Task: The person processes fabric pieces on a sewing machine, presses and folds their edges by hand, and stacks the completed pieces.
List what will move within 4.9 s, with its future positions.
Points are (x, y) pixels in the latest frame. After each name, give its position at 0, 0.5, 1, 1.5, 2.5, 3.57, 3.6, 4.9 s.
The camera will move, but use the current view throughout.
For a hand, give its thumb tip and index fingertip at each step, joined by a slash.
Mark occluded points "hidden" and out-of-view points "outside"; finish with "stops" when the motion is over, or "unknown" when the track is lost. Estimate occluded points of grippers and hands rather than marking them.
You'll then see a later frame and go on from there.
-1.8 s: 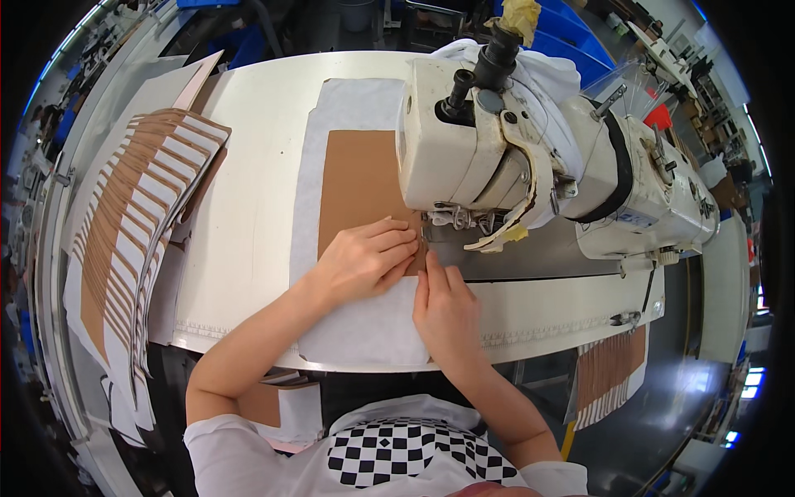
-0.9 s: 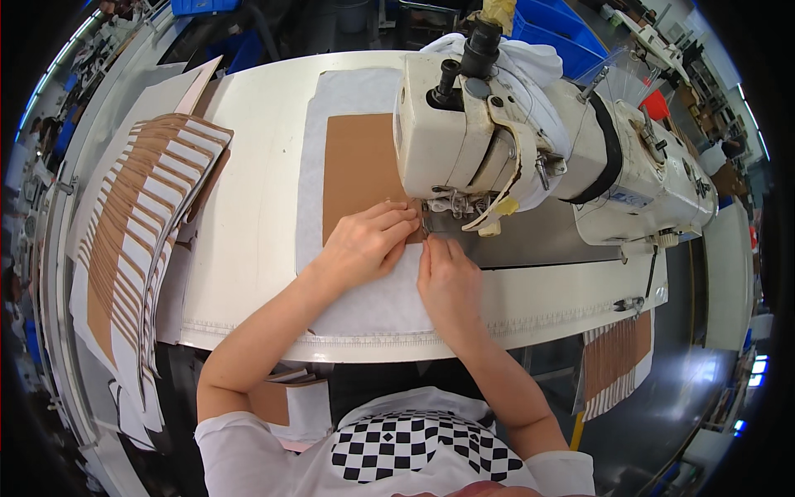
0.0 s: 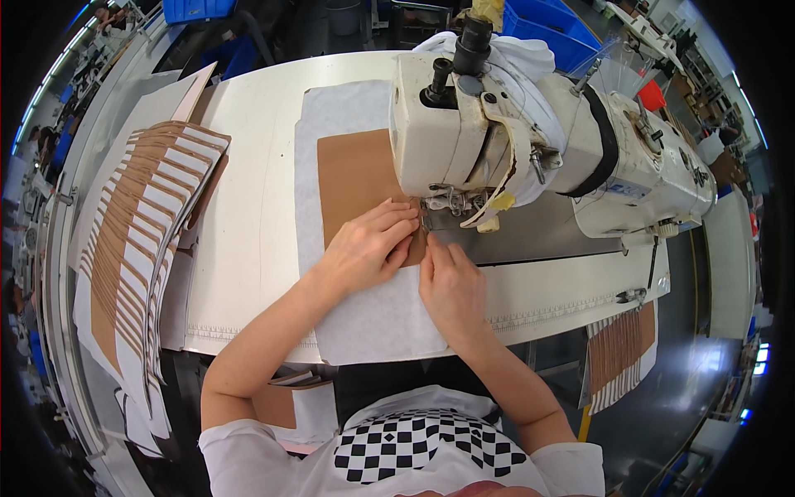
brown and white fabric panel: (365, 194) (362, 189) (363, 182) (365, 176) (366, 167) (365, 155) (365, 152) (362, 110)

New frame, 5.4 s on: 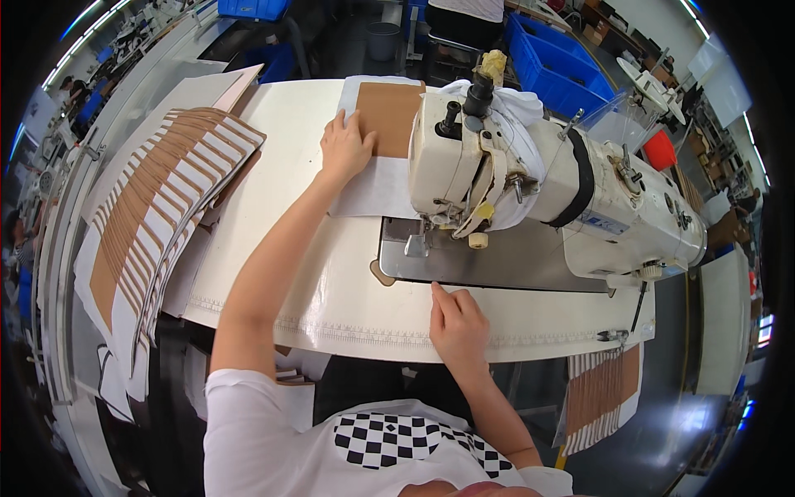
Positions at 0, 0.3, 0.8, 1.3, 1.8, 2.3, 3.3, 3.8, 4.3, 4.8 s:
brown and white fabric panel: (388, 121) (338, 141) (320, 239) (327, 312) (362, 307) (380, 322) (385, 327) (360, 335) (238, 386) (243, 380)
left hand: (367, 137)/(359, 119) (322, 161)/(310, 142) (285, 251)/(249, 237) (315, 334)/(282, 319) (352, 335)/(346, 306) (389, 371)/(388, 358) (423, 344)/(436, 318) (328, 379)/(309, 361) (232, 399)/(221, 396) (229, 401)/(225, 414)
right hand: (438, 300)/(437, 287) (439, 299)/(438, 288) (407, 314)/(386, 296) (417, 317)/(405, 303) (423, 320)/(407, 293) (436, 349)/(436, 324) (453, 308)/(460, 307) (417, 314)/(410, 297) (412, 317)/(403, 304) (413, 315)/(407, 306)

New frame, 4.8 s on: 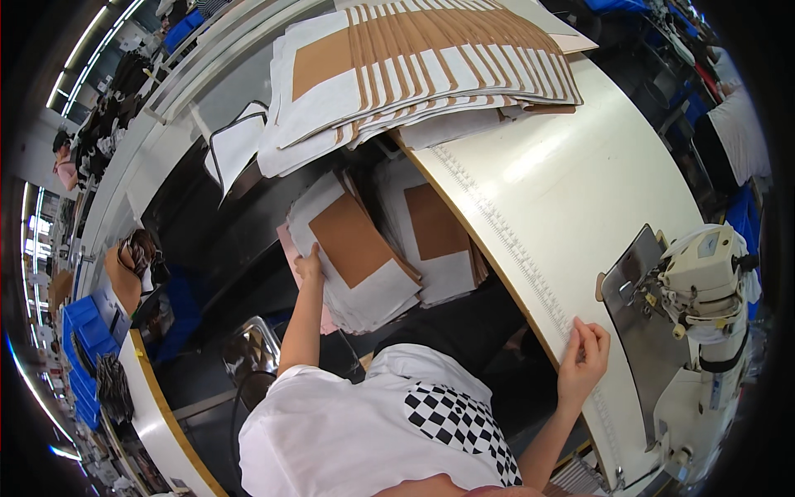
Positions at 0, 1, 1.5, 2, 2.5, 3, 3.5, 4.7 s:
brown and white fabric panel: (322, 61) (314, 64) (513, 231) (517, 281) (532, 315) (538, 311) (535, 313) (547, 313)
left hand: (314, 243)/(297, 248) (305, 35)/(304, 35) (527, 352)/(554, 338) (592, 249)/(595, 226) (606, 279)/(622, 288) (605, 275)/(622, 280) (604, 270)/(625, 278) (608, 295)/(621, 292)
right hand: (578, 332)/(579, 322) (571, 330)/(571, 322) (559, 317)/(570, 287) (508, 390)/(504, 382) (594, 310)/(591, 323) (604, 308)/(607, 312) (599, 319)/(616, 304) (604, 314)/(618, 304)

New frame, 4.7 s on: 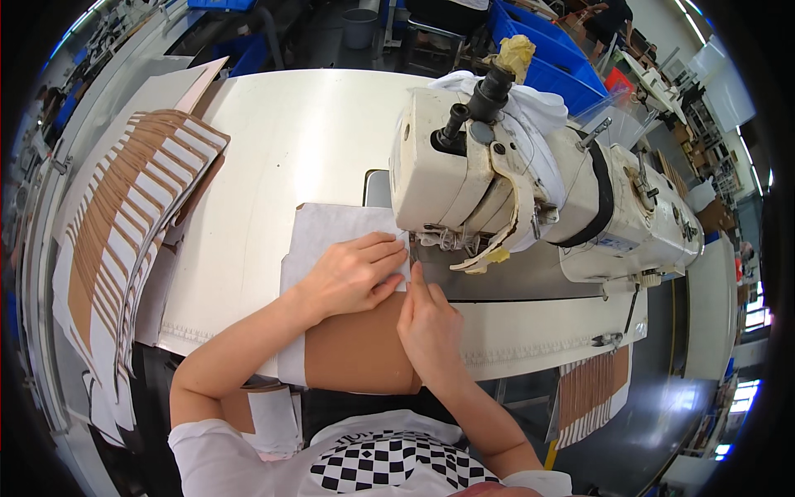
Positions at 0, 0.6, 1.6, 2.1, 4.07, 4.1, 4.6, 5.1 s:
brown and white fabric panel: (358, 345) (356, 335) (355, 327) (353, 324) (356, 304) (356, 304) (356, 289) (355, 269)
left hand: (394, 275)/(403, 259) (393, 277)/(401, 265) (390, 267)/(399, 256) (390, 262)/(397, 253) (384, 259)/(403, 246) stops

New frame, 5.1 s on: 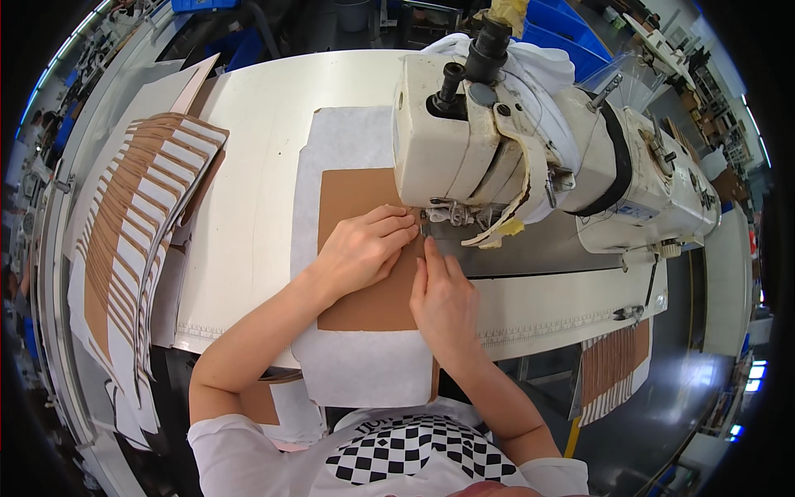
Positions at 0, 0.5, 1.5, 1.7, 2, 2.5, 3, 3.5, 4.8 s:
brown and white fabric panel: (368, 251) (368, 224) (366, 197) (367, 208) (365, 206) (366, 198) (365, 191) (365, 181) (363, 127)
left hand: (396, 242)/(412, 232) (395, 243)/(415, 231) (393, 249)/(413, 238) (400, 265)/(419, 253) (397, 257)/(417, 242) (395, 246)/(416, 228) (398, 243)/(414, 229) (409, 249)/(416, 232) (404, 255)/(412, 244)

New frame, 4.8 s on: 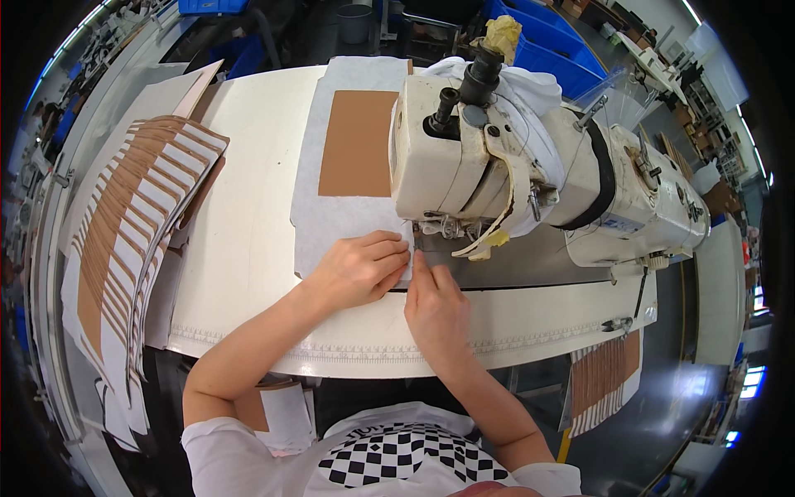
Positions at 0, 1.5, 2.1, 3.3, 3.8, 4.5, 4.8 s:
brown and white fabric panel: (361, 142) (224, 419) (229, 404) (239, 406) stops
brown and white fabric panel: (91, 323) (91, 323) (91, 323) (90, 313) (91, 302) (327, 330) (362, 357)
left hand: (396, 267)/(405, 257) (235, 439)/(235, 441) (240, 421)/(223, 426) (129, 319)/(118, 314) (155, 315)/(154, 305) (364, 234)/(354, 209) (384, 253)/(396, 236)
right hand: (418, 281)/(420, 258) (453, 285)/(450, 271) (456, 285)/(453, 271) (454, 290)/(450, 278) (383, 320)/(370, 294) (402, 392)/(405, 380) (401, 298)/(417, 294)

